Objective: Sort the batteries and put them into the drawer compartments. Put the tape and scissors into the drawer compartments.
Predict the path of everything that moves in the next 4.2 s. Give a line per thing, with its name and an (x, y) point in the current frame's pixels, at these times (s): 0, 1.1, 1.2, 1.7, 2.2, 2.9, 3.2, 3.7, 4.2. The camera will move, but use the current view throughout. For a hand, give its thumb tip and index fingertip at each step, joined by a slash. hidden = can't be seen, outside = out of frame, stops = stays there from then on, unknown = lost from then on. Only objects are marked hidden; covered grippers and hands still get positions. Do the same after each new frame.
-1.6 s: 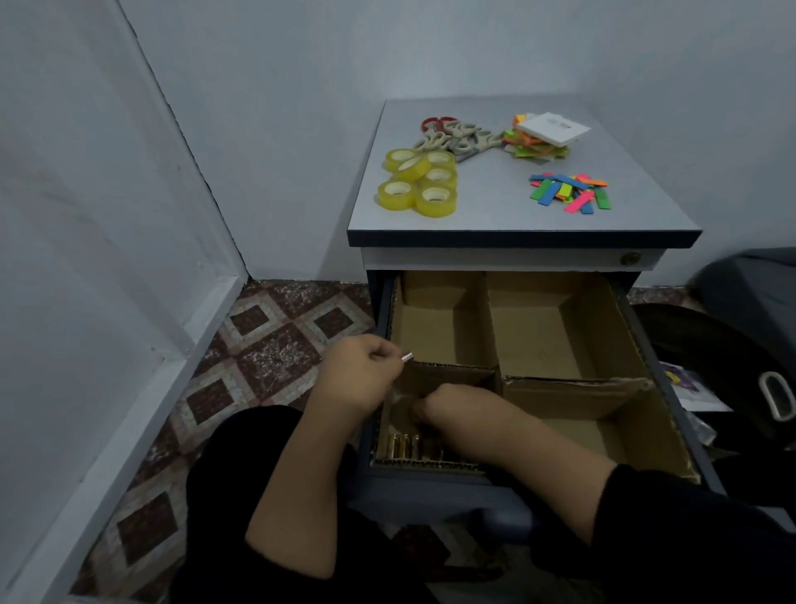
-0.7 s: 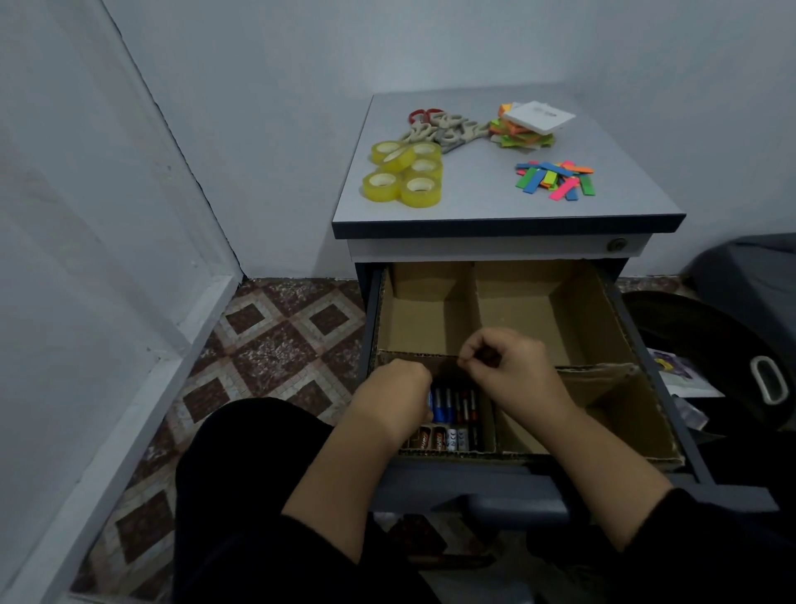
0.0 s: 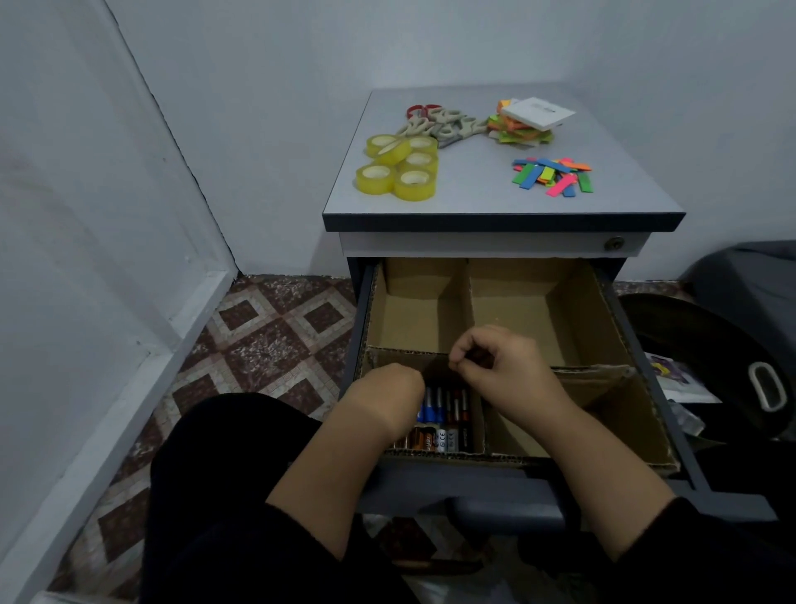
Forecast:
left hand: (396, 406)/(402, 411) (430, 419)/(446, 420) (431, 419)/(447, 422) (405, 414)/(407, 406) (402, 416)/(405, 408) (410, 390)/(434, 385) (423, 376)/(438, 386) (433, 382)/(440, 389) (432, 378)/(435, 388)
right hand: (454, 363)/(450, 364) (453, 359)/(453, 357) (453, 359)/(451, 358) (454, 360)/(452, 358) (454, 359)/(453, 357) (454, 358)/(452, 355) (461, 345)/(460, 343) (459, 359)/(448, 351) (461, 364)/(448, 345)

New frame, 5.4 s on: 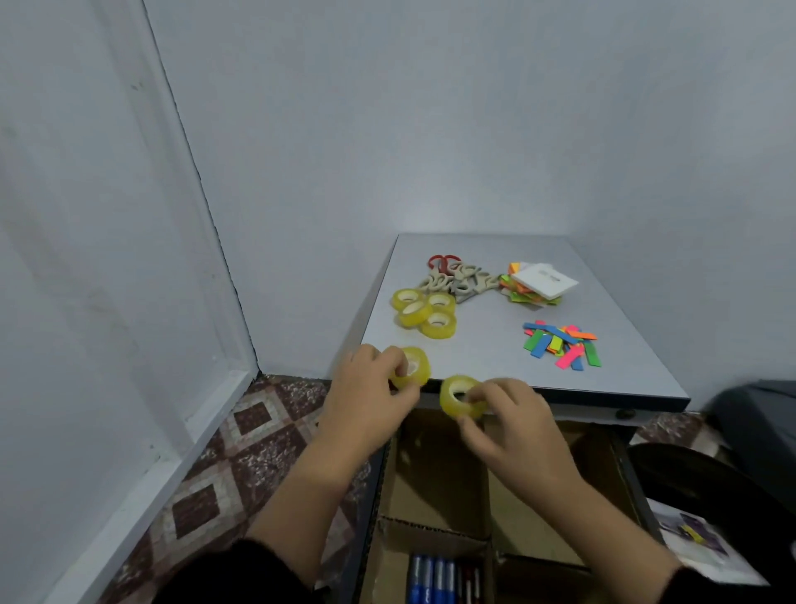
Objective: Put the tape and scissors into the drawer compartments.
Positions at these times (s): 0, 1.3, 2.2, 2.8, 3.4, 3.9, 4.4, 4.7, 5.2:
yellowish tape roll: (410, 367) hidden hidden (423, 451) stops
yellowish tape roll: (461, 396) hidden hidden (455, 455) stops
yellowish tape roll: (415, 313) (415, 313) (415, 313) (416, 311) (408, 374) (421, 494) (421, 491) (420, 489) (417, 486)
yellowish tape roll: (438, 324) (438, 324) (438, 324) (437, 324) (455, 382) (453, 498) (453, 494) stops
left hand: (416, 378)/(403, 376) (406, 457)/(408, 463) (419, 461)/(418, 471) (411, 320)/(408, 296) (408, 395)/(406, 387) (415, 479)/(409, 476) (407, 482)/(408, 474) (422, 471)/(425, 468) (391, 316)/(391, 311)
right hand: (458, 420)/(463, 402) (459, 484)/(468, 451) (452, 470)/(453, 462) (440, 339)/(439, 312) (443, 402)/(459, 392) (457, 490)/(462, 482) (468, 491)/(470, 487) (449, 485)/(455, 458) (442, 338)/(453, 298)

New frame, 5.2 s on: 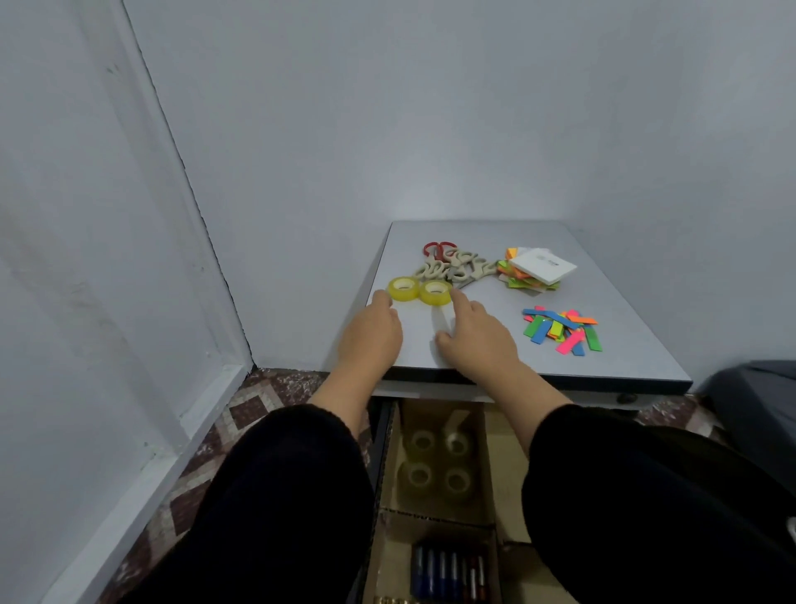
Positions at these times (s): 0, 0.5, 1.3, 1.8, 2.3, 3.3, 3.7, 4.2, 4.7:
yellowish tape roll: (404, 289) (404, 293) (416, 455) (419, 497) stops
yellowish tape roll: (435, 293) (436, 301) (464, 457) (454, 501) (455, 507) hidden hidden hidden hidden
left hand: (387, 304)/(387, 299) (404, 295)/(404, 292) (428, 476)/(431, 429) (407, 481)/(429, 468) (407, 479)/(415, 475) (427, 288)/(421, 272) (429, 257)/(428, 252) (435, 261)/(437, 255) (432, 263)/(436, 255)
right hand: (440, 326)/(450, 284) (436, 312)/(443, 299) (456, 476)/(452, 419) (457, 486)/(456, 476) (459, 485)/(454, 481) (435, 295)/(461, 266) (439, 262)/(448, 243) (447, 272)/(447, 253) (447, 277)/(442, 259)

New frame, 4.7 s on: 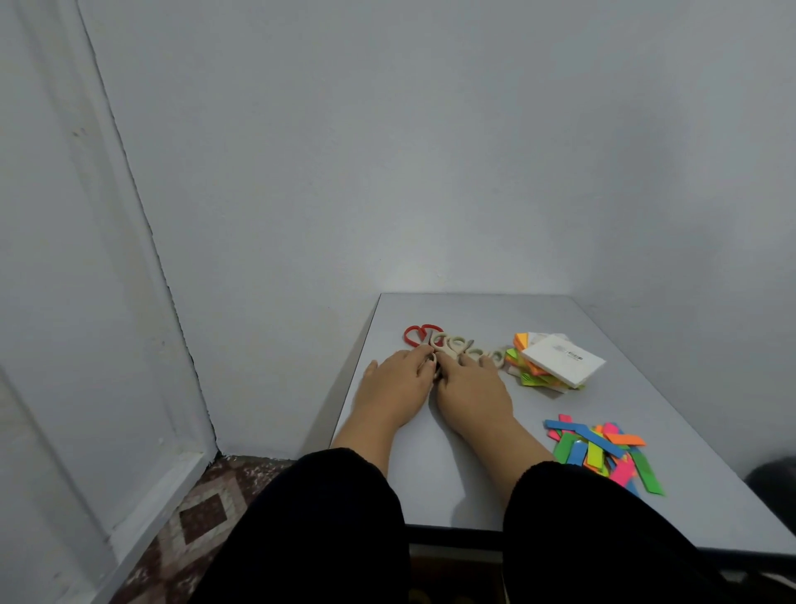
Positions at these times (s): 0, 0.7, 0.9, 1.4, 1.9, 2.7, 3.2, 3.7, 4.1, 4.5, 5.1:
red-handled scissors: (425, 341) (420, 387) (421, 403) (425, 412) stops
cream-handled scissors: hidden (424, 426) (424, 451) (431, 450) (432, 455) outside outside outside outside stops
cream-handled scissors: hidden hidden hidden hidden (472, 444) (633, 568) outside outside outside outside outside
left hand: (426, 355)/(431, 342) (429, 422)/(432, 393) (435, 449)/(436, 418) (434, 448)/(407, 410) (437, 442)/(412, 401) outside outside outside outside outside outside
right hand: (446, 372)/(439, 347) (443, 436)/(441, 398) (442, 467)/(444, 420) (454, 463)/(471, 432) (471, 427)/(491, 447) outside outside outside outside outside outside

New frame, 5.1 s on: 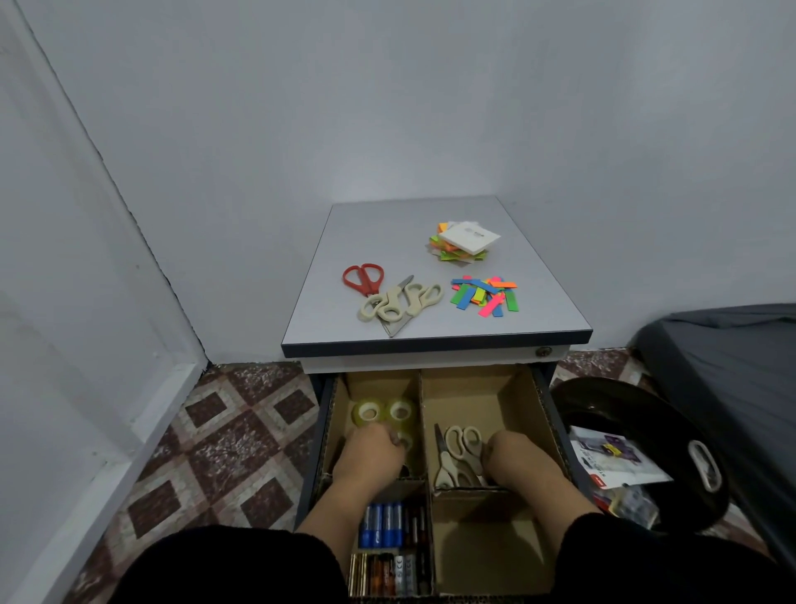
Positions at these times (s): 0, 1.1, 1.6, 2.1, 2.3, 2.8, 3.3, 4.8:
cream-handled scissors: (389, 299) (389, 299) (389, 299) (393, 299) (389, 299) (410, 314) (423, 407) (416, 407)
cream-handled scissors: (414, 306) (414, 306) (414, 306) (412, 302) (421, 302) (457, 309) (494, 428) (496, 456)
left hand: (398, 438)/(400, 443) (397, 437)/(402, 443) (370, 320)/(374, 313) (365, 298)/(361, 300) (358, 293)/(361, 298) (380, 321)/(386, 327) (397, 416)/(405, 414) (392, 420)/(398, 420)
right hand: (493, 457)/(490, 462) (491, 454)/(485, 462) (448, 334)/(446, 328) (412, 294)/(426, 299) (416, 294)/(434, 300) (457, 318)/(467, 337) (488, 436)/(503, 446) (487, 447)/(482, 450)

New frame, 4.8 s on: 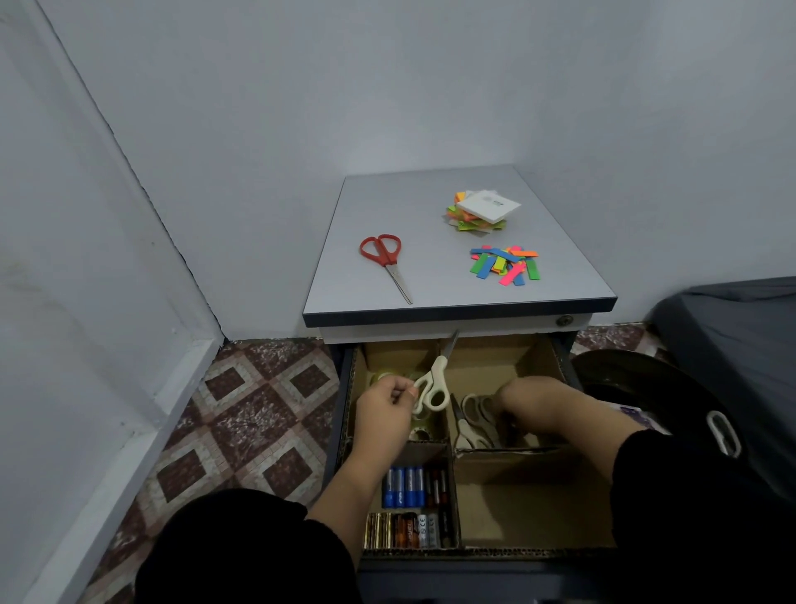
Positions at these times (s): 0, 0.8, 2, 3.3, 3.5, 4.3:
cream-handled scissors: (437, 375) (491, 397) (508, 420) (511, 427) stops
cream-handled scissors: (515, 423) (533, 410) (534, 411) (527, 410) (526, 411) hidden
left hand: (413, 388)/(420, 387) (463, 376)/(470, 374) (487, 417)/(491, 428) (420, 385)/(427, 398) (421, 385)/(428, 396) (409, 345)/(417, 350)
right hand: (507, 415)/(501, 418) (557, 396)/(542, 395) (550, 387)/(536, 391) (523, 408)/(532, 405) (517, 409)/(526, 404) (489, 345)/(487, 344)

